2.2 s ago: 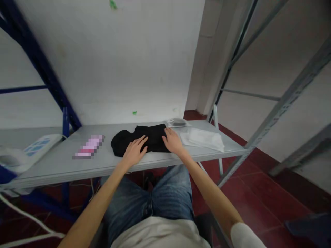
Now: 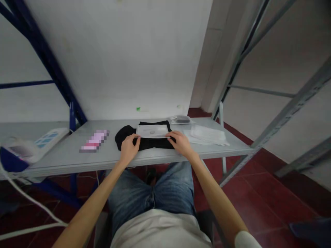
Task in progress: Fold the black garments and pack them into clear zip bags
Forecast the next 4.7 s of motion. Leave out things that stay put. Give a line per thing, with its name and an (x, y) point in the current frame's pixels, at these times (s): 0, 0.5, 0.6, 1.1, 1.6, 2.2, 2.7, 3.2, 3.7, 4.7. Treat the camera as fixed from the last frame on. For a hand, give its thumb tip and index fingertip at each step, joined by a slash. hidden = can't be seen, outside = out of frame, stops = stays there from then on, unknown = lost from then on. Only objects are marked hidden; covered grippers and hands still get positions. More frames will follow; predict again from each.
clear zip bag: (153, 131) (148, 132) (149, 132) (153, 130) (155, 130) (154, 131) (151, 128) (144, 129) (144, 128) (141, 128)
left hand: (139, 138)/(140, 137) (157, 144)/(158, 141) (156, 143)/(157, 142) (143, 140)/(145, 139) (137, 138)/(138, 138) (141, 139)/(141, 140) (143, 137)/(143, 138) (142, 135)/(142, 136) (142, 138)/(143, 138) (138, 137)/(140, 130)
right hand: (170, 139)/(165, 137) (160, 140)/(156, 137) (159, 141)/(156, 139) (168, 135)/(164, 134) (173, 133)/(169, 132) (172, 134)/(167, 133) (155, 135)/(151, 133) (145, 139)/(145, 130) (147, 136)/(146, 131) (155, 132)/(160, 133)

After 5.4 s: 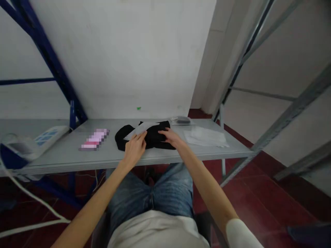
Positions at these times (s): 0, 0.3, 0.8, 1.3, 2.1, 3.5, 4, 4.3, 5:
clear zip bag: (140, 129) (142, 127) (146, 128) (149, 132) (150, 130) (153, 128) stops
left hand: (143, 141)/(147, 132) (146, 141)/(149, 132) (147, 141)/(153, 132) (147, 141)/(148, 135) (144, 134)/(144, 133) (139, 131)/(138, 130) (147, 145)/(147, 138) (147, 148)/(147, 139) (148, 149)/(148, 139)
right hand: (158, 132)/(159, 129) (156, 132)/(157, 129) (150, 132)/(154, 128) unknown

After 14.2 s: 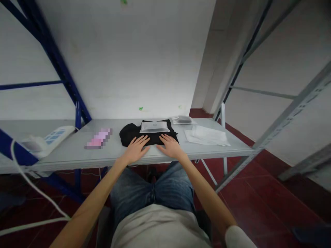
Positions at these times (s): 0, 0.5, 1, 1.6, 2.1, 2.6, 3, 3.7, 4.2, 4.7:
clear zip bag: (155, 127) (155, 127) (155, 127) (155, 127) (155, 127) (155, 127) (155, 127) (153, 126) (159, 121) (181, 117)

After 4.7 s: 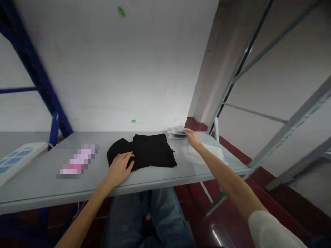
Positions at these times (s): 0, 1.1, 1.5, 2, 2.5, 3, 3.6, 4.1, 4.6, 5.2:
left hand: (134, 159)/(135, 157) (137, 134)/(138, 133) (138, 137)/(137, 132) (125, 145)/(124, 140) (118, 142)/(120, 138) (115, 157)/(121, 156) (112, 152)/(119, 150) (113, 160)/(122, 154) (112, 167)/(119, 161) (117, 149)/(115, 150)
right hand: (189, 134)/(184, 130) (163, 137)/(160, 135) (165, 140)/(162, 140) (169, 151)/(164, 150) (161, 153)/(155, 148) (172, 164)/(167, 157) (171, 166)/(166, 158) (173, 162)/(168, 159) (173, 161)/(168, 160) (169, 145)/(169, 146)

